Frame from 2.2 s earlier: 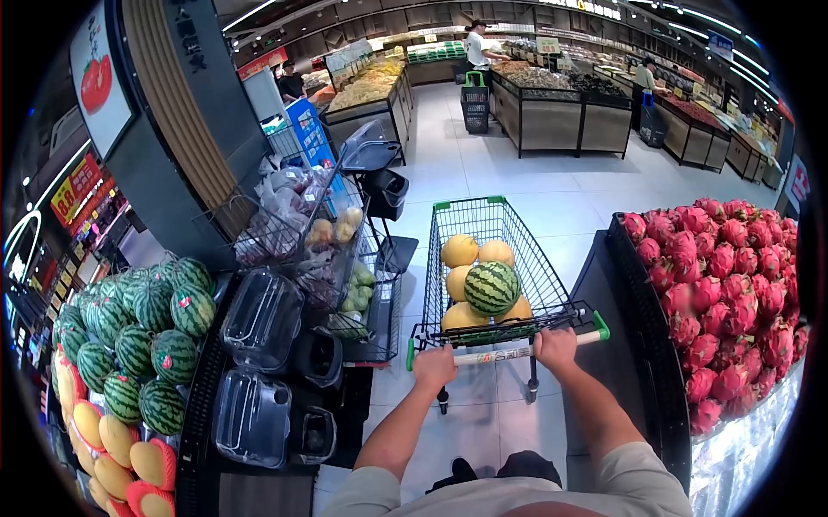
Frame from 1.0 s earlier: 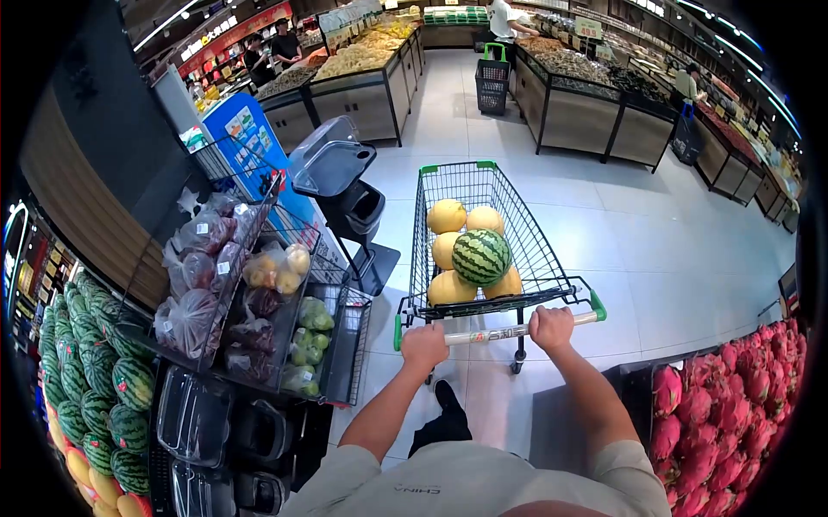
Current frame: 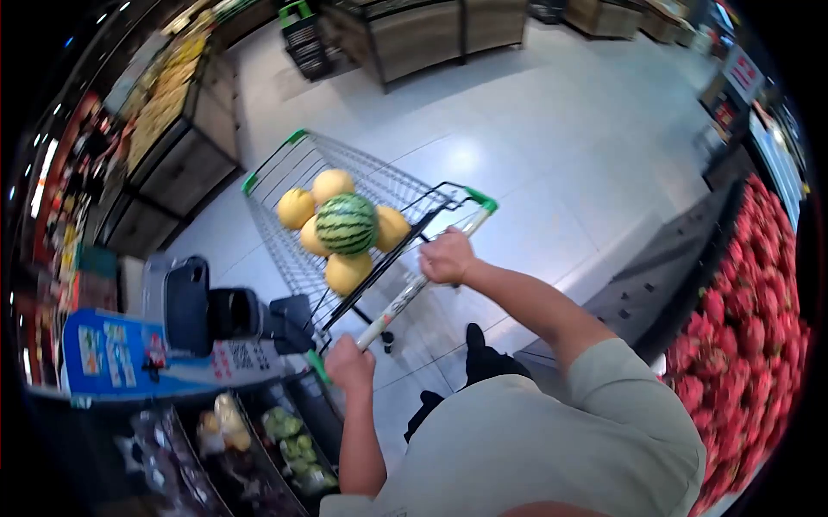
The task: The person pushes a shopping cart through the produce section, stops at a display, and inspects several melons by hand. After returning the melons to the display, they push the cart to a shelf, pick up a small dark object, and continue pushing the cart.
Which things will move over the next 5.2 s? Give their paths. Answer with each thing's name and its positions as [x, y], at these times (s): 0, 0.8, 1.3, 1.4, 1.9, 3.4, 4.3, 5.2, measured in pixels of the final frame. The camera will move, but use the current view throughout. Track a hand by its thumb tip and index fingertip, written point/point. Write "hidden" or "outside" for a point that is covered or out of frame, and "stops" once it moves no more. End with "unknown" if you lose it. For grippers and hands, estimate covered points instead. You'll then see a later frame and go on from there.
wire shopping cart with green trim: [349, 233] [332, 245] [321, 263] [322, 265] [338, 264] [434, 247] [491, 238] [515, 317]
left hand: [359, 348]/[353, 349] [391, 339]/[386, 340] [395, 332]/[393, 333] [397, 328]/[395, 330] [394, 303]/[392, 306] [482, 281]/[479, 283] [569, 280]/[569, 281] [591, 296]/[596, 297]
right hand: [422, 258]/[433, 260] [439, 236]/[447, 235] [445, 229]/[451, 230] [445, 225]/[452, 227] [440, 215]/[447, 214] [489, 187]/[488, 184] [551, 191]/[553, 189] [546, 223]/[546, 219]

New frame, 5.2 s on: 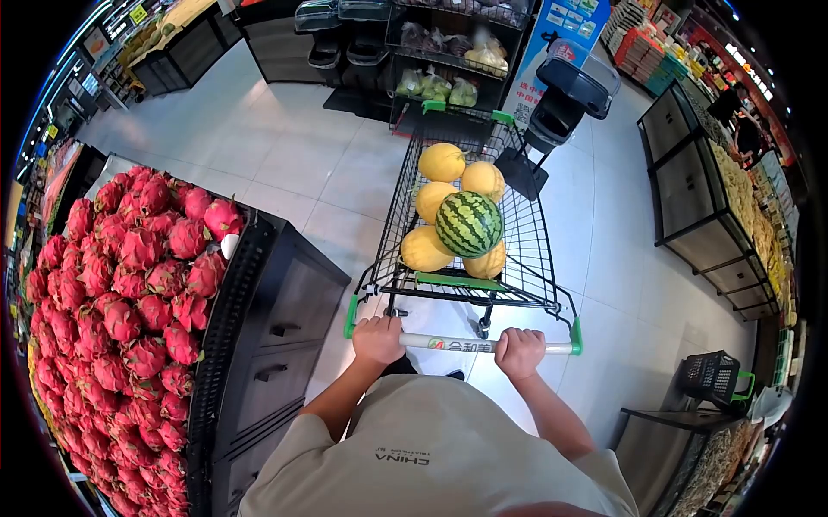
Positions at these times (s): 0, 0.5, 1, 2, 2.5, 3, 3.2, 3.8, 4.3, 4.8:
wire shopping cart with green trim: [466, 230] [422, 181] [376, 136] [332, 74] [316, 63] [320, 49] [324, 51] [338, 57] [339, 72] [336, 95]
left hand: [398, 333]/[394, 333] [397, 295]/[395, 290] [369, 240]/[364, 233] [360, 128]/[353, 128] [360, 99]/[356, 99] [354, 86]/[348, 87] [350, 88]/[345, 87] [345, 89]/[341, 84] [332, 89]/[330, 86] [307, 96]/[296, 92]
right hand: [506, 334]/[507, 341] [497, 253]/[502, 259] [452, 181]/[457, 183] [383, 98]/[389, 98] [377, 75]/[381, 76] [384, 70]/[377, 59] [399, 85]/[388, 77] [495, 146]/[499, 146] [484, 104]/[481, 103] [489, 109]/[492, 111]

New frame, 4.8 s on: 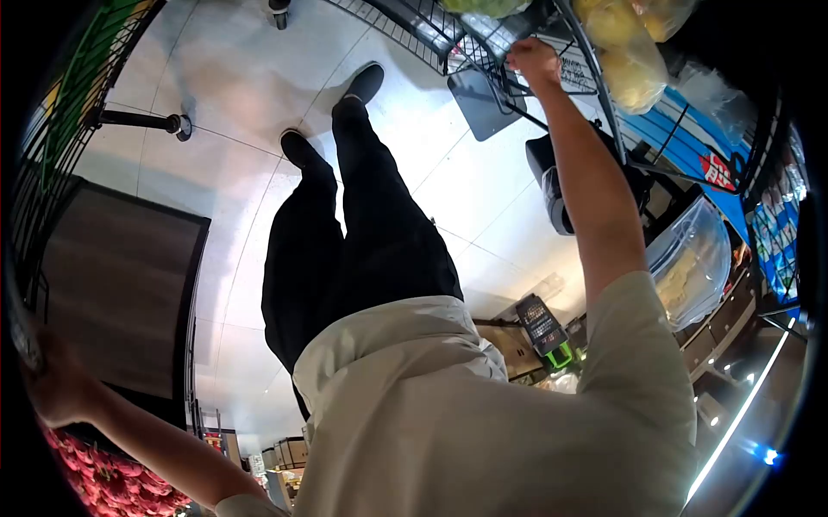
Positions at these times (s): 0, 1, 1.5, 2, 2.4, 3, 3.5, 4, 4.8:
wire shopping cart with green trim: [62, 90] [120, 83] [142, 83] [141, 73] hidden hidden hidden hidden hidden
small dark object with a pale tip: hidden hidden hidden hidden hidden [664, 365] [518, 375] [501, 378] outside

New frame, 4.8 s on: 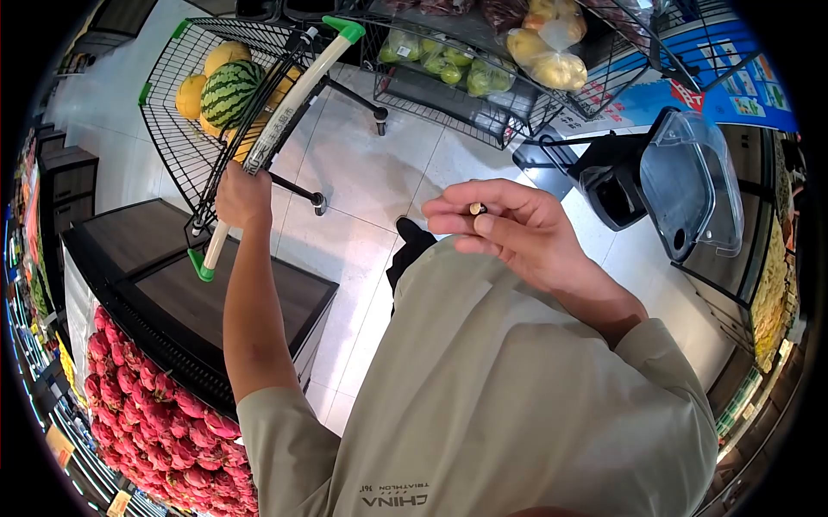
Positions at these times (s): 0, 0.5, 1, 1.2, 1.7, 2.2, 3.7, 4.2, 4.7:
small dark object with a pale tip: [476, 209] [475, 224] [475, 243] [474, 243] [480, 258] [483, 254] [488, 256] [481, 254] [481, 250]
right hand: [480, 220]/[447, 189] [483, 226]/[448, 213] [481, 256]/[449, 235] [480, 255]/[449, 234] [476, 274]/[464, 254] [477, 273]/[481, 263] [494, 263]/[466, 265] [488, 261]/[457, 251] [489, 261]/[456, 245]

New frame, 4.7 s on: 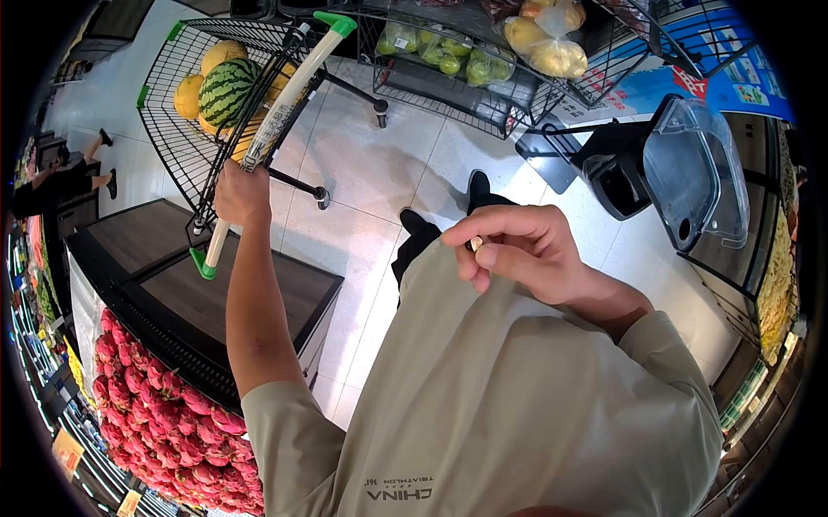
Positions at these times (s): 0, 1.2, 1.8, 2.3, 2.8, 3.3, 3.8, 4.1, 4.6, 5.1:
wire shopping cart with green trim: [234, 107] [234, 108] [237, 98] [243, 89] [233, 96] [215, 109] [201, 121] [199, 110] [182, 84] [167, 70]
small dark object with a pale tip: [475, 243] [473, 247] [464, 189] hidden hidden hidden hidden hidden hidden hidden
left hand: [251, 170]/[240, 176] [250, 170]/[240, 176] [251, 165]/[239, 178] [247, 167]/[236, 173] [248, 171]/[239, 178] [248, 172]/[241, 174] [255, 173]/[244, 173] [257, 173]/[245, 175] [258, 180]/[251, 182] [220, 155]/[216, 161]
right hand: [483, 254]/[449, 238] [480, 255]/[451, 251] [478, 193]/[466, 189] [600, 204]/[600, 204] [544, 208]/[549, 199] [529, 200]/[534, 205] [456, 171]/[458, 167] [366, 120]/[357, 103] [284, 78]/[298, 74] [244, 65]/[254, 62]

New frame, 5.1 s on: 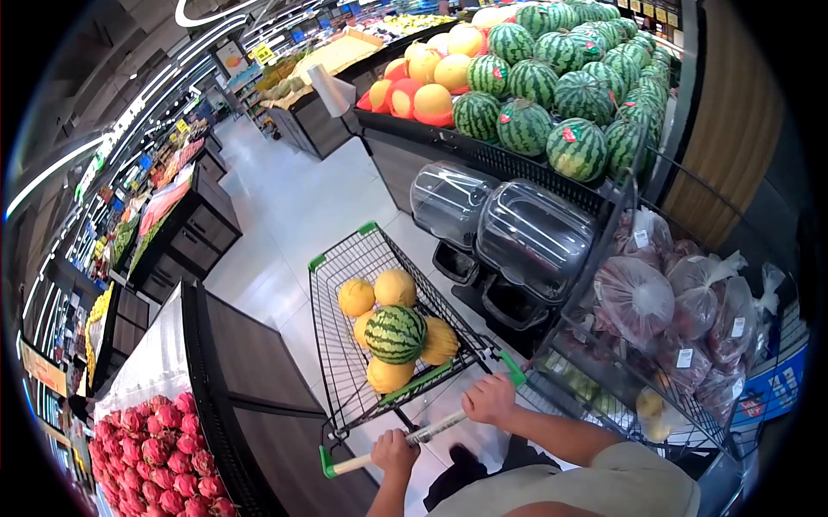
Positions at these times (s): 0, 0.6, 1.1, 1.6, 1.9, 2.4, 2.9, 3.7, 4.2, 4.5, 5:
wire shopping cart with green trim: [393, 331] [331, 286] [309, 250] [305, 213] [298, 200] [288, 188] [289, 173] [297, 156] [299, 161] [302, 157] [308, 143]
left hand: [405, 436]/[402, 441] [350, 362]/[344, 362] [316, 317]/[311, 315] [301, 275]/[296, 271] [296, 255]/[292, 251] [292, 225]/[289, 223] [289, 207]/[286, 204] [291, 182]/[290, 180] [296, 180]/[294, 178] [297, 176]/[296, 174] [298, 165]/[297, 164]
right hand: [467, 395]/[476, 399] [401, 323]/[410, 329] [358, 283]/[365, 289] [335, 243]/[341, 248] [328, 226]/[333, 230] [325, 201]/[329, 206] [316, 186]/[319, 189] [314, 168]/[317, 169] [317, 170]/[321, 172] [317, 168]/[321, 170] [311, 158]/[313, 160]

